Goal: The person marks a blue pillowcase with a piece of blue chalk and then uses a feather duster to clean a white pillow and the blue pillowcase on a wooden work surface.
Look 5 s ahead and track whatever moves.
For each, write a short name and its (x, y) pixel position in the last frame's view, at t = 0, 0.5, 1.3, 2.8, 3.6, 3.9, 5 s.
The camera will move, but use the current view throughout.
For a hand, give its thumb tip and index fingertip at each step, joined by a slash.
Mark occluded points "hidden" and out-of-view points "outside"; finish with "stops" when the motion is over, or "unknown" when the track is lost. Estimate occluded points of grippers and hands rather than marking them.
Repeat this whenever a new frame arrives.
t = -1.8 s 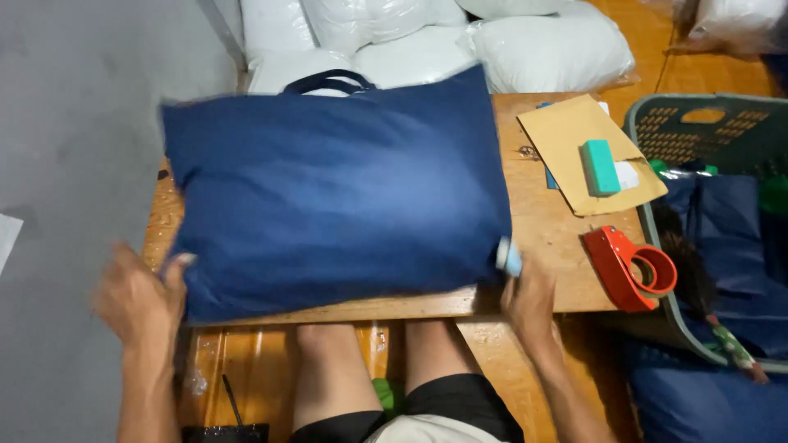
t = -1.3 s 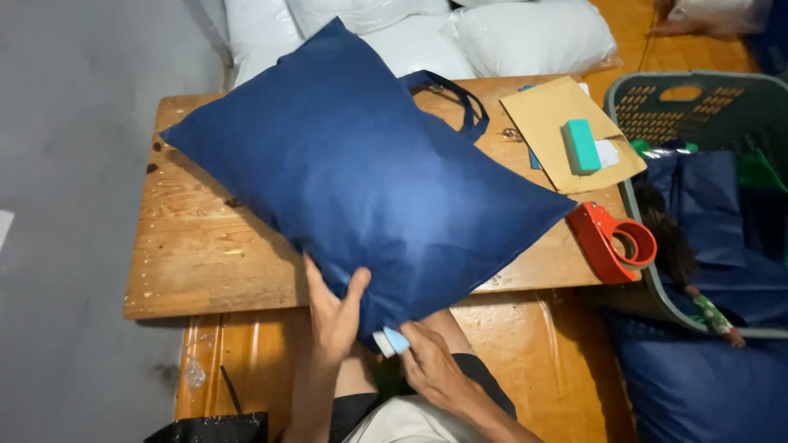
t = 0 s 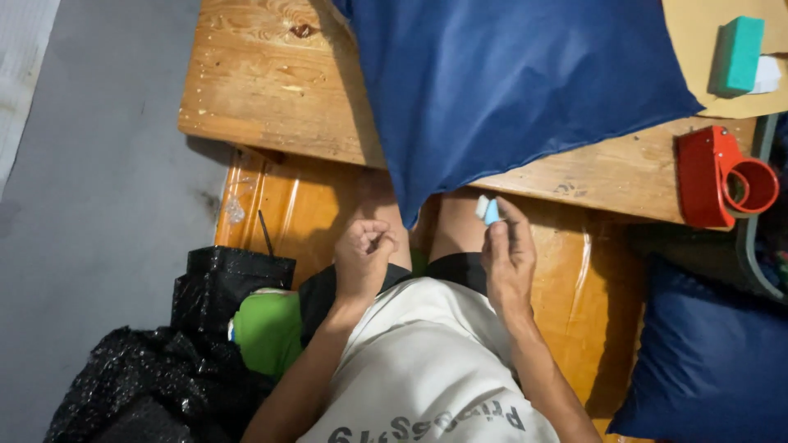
navy blue pillow bag with handles: (492, 31) (493, 24) (490, 35) (479, 31) (479, 37) (476, 30) (469, 23)
small light blue brush: (489, 212) (486, 208) (397, 240) (464, 201) (472, 190) (433, 203) (445, 199)
left hand: (392, 235)/(386, 226) (403, 232)/(393, 226) (390, 214)/(398, 223) (379, 210)/(395, 213) (398, 207)/(424, 190) (422, 187)/(442, 173) (413, 196)/(439, 196)
right hand: (500, 222)/(498, 199) (494, 221)/(495, 197) (407, 259)/(397, 238) (470, 216)/(476, 184) (477, 210)/(476, 182) (444, 222)/(439, 199) (449, 215)/(449, 188)

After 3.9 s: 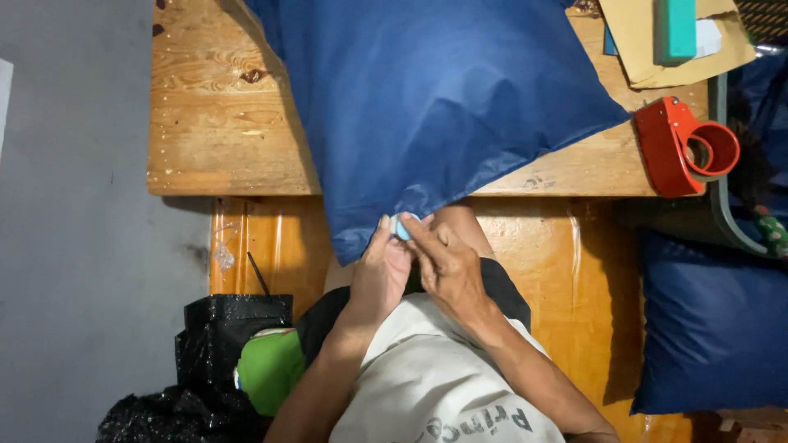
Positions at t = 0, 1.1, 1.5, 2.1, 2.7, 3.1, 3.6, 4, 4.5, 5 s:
small light blue brush: (403, 228) (413, 221) (433, 213) (426, 220) (486, 197) (489, 196) (526, 190) (528, 194) (528, 184) (509, 192)
left hand: (389, 213)/(407, 195) (385, 221)/(411, 216) (382, 221)/(407, 214) (417, 204)/(441, 204) (413, 210)/(441, 203) (442, 193)/(463, 182) (445, 194)/(465, 179) (465, 191)/(481, 175) (465, 196)/(488, 185) (501, 176)/(523, 173)
right hand: (417, 243)/(407, 223) (421, 235)/(415, 210) (441, 231)/(436, 206) (434, 241)/(427, 219) (494, 215)/(496, 188) (495, 215)/(500, 188) (530, 207)/(535, 179) (532, 209)/(536, 181) (533, 203)/(537, 174) (511, 212)/(511, 190)

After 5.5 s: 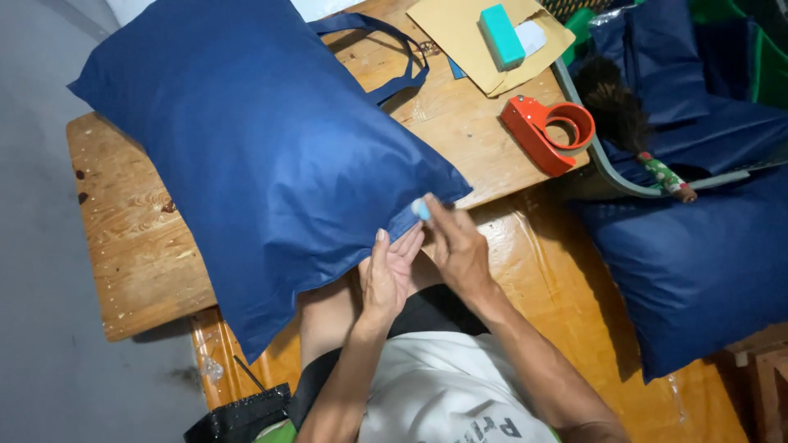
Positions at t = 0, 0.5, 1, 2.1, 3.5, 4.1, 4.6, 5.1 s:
navy blue pillow bag with handles: (273, 141) (269, 138) (271, 140) (273, 143) (275, 164) (242, 110) (232, 133) (244, 138)
small light blue brush: (421, 209) (443, 196) (435, 208) (480, 189) (420, 261) (324, 209) (349, 243) (305, 261)
left hand: (382, 231)/(407, 217) (399, 211)/(424, 197) (405, 205)/(437, 200) (433, 215)/(444, 202) (291, 319)/(284, 335) (234, 202)/(197, 217) (313, 283)/(267, 286) (306, 291)/(309, 293)
right hand: (436, 225)/(426, 202) (455, 211)/(448, 188) (444, 224)/(438, 203) (487, 201)/(485, 175) (408, 272)/(415, 259) (299, 229)/(320, 208) (355, 250)/(354, 228) (315, 269)/(299, 246)

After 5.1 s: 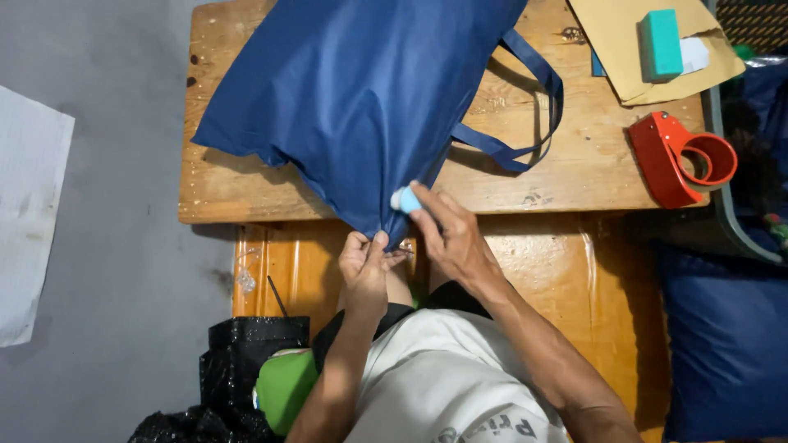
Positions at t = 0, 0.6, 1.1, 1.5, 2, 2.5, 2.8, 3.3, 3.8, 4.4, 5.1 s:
navy blue pillow bag with handles: (376, 62) (369, 58) (365, 60) (363, 63) (363, 58) (365, 58) (376, 57) (401, 52) (402, 42) (417, 4) (408, 24)
small light blue brush: (406, 201) (391, 239) (389, 238) (390, 239) (383, 233) (502, 159) (477, 148) (407, 250) (541, 162) (580, 106) (476, 162)
left hand: (380, 232)/(380, 236) (382, 227)/(381, 230) (389, 229)/(385, 220) (398, 230)/(388, 217) (397, 234)/(387, 218) (372, 233)/(368, 236) (355, 207)/(321, 196) (287, 103)/(251, 95) (353, 156)/(272, 126) (334, 106)/(259, 78) (389, 186)/(386, 189)
right hand: (414, 211)/(406, 184) (404, 253)/(395, 228) (402, 254)/(393, 229) (401, 255)/(394, 230) (398, 245)/(388, 222) (476, 170)/(496, 155) (477, 162)/(484, 152) (415, 259)/(409, 247) (545, 162)/(540, 153) (539, 102)/(560, 103) (476, 176)/(483, 165)

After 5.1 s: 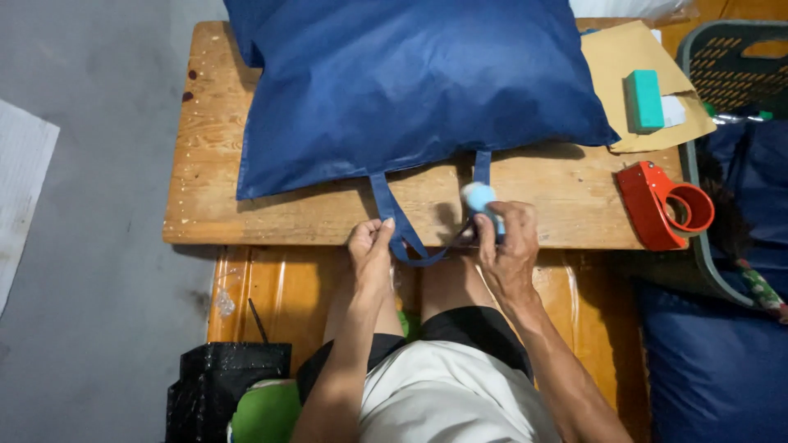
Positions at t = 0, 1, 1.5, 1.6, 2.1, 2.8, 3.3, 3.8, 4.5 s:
navy blue pillow bag with handles: (419, 68) (413, 77) (414, 76) (411, 76) (411, 78) (407, 83) stops
small light blue brush: (483, 203) (377, 182) (381, 174) (382, 177) (386, 166) (394, 224) (403, 220) (394, 200) (407, 224)
left hand: (389, 218)/(385, 221) (396, 233)/(395, 240) (368, 173)/(379, 164) (370, 184)/(380, 164) (368, 170)/(384, 166) (385, 196)/(380, 167) (389, 184)/(374, 166) (388, 189)/(385, 181) (389, 187)/(384, 180)
right hand: (481, 216)/(489, 206) (385, 188)/(379, 182) (389, 178)/(386, 176) (391, 184)/(386, 181) (396, 172)/(391, 165) (405, 230)/(400, 231) (410, 229)/(409, 229) (405, 209)/(401, 209) (417, 236)/(412, 231)

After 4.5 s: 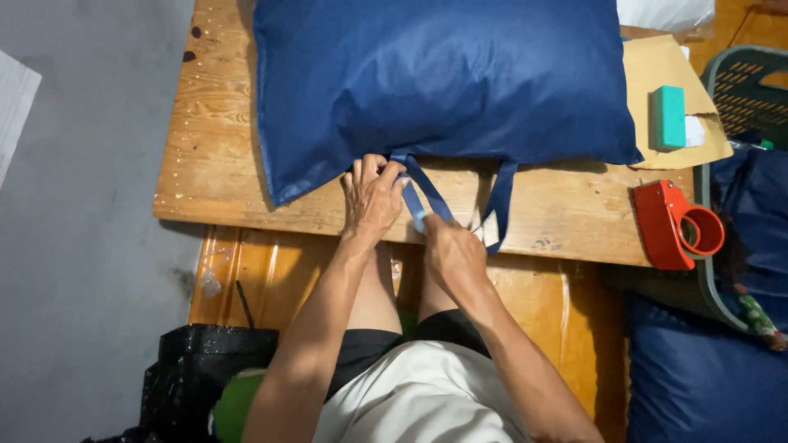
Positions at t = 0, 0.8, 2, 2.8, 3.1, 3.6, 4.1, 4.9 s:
small light blue brush: (422, 221) (442, 213) (457, 217) (438, 230) (454, 211) (463, 206) (452, 213) (474, 193)
left hand: (406, 181)/(401, 173) (413, 224)/(402, 220) (409, 224)/(399, 219) (423, 236)/(415, 236) (422, 237)/(419, 236) (424, 239)/(421, 235) (437, 258)/(446, 237) (436, 257)/(446, 239)
right hand: (433, 235)/(427, 229) (453, 228)/(447, 212) (468, 238)/(456, 214) (446, 250)/(435, 227) (464, 222)/(453, 206) (476, 216)/(462, 200) (464, 222)/(451, 212) (473, 209)/(467, 186)

